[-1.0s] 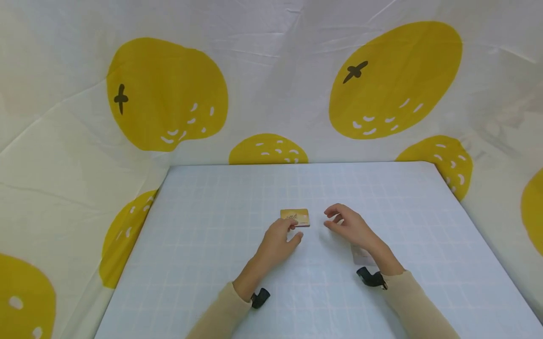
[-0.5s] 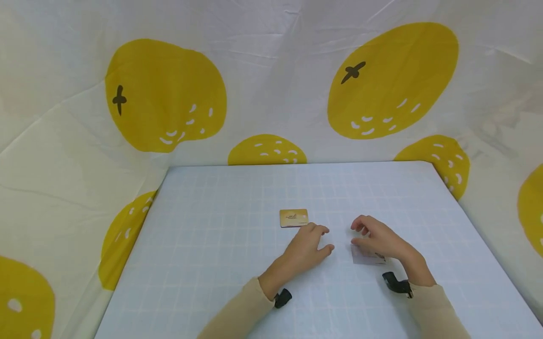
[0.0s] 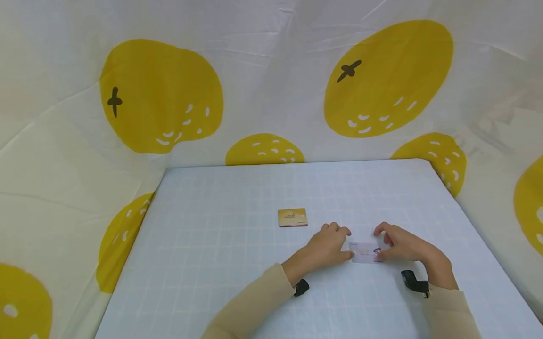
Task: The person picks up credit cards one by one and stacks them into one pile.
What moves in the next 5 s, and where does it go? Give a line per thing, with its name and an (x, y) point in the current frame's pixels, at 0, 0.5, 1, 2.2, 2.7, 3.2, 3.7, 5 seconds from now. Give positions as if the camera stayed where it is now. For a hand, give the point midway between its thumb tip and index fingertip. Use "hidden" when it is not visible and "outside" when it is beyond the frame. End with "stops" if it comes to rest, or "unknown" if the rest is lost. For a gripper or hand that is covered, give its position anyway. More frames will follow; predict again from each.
pale lavender credit card: (366, 252) (366, 251) (367, 251) (365, 248) (365, 246) (353, 235) (326, 218) (292, 210)
left hand: (353, 248) (353, 254) (352, 254) (350, 247) (349, 243) (338, 232) (311, 214) (275, 209)
right hand: (377, 249) (382, 254) (383, 257) (381, 248) (380, 243) (369, 232) (341, 214) (306, 205)

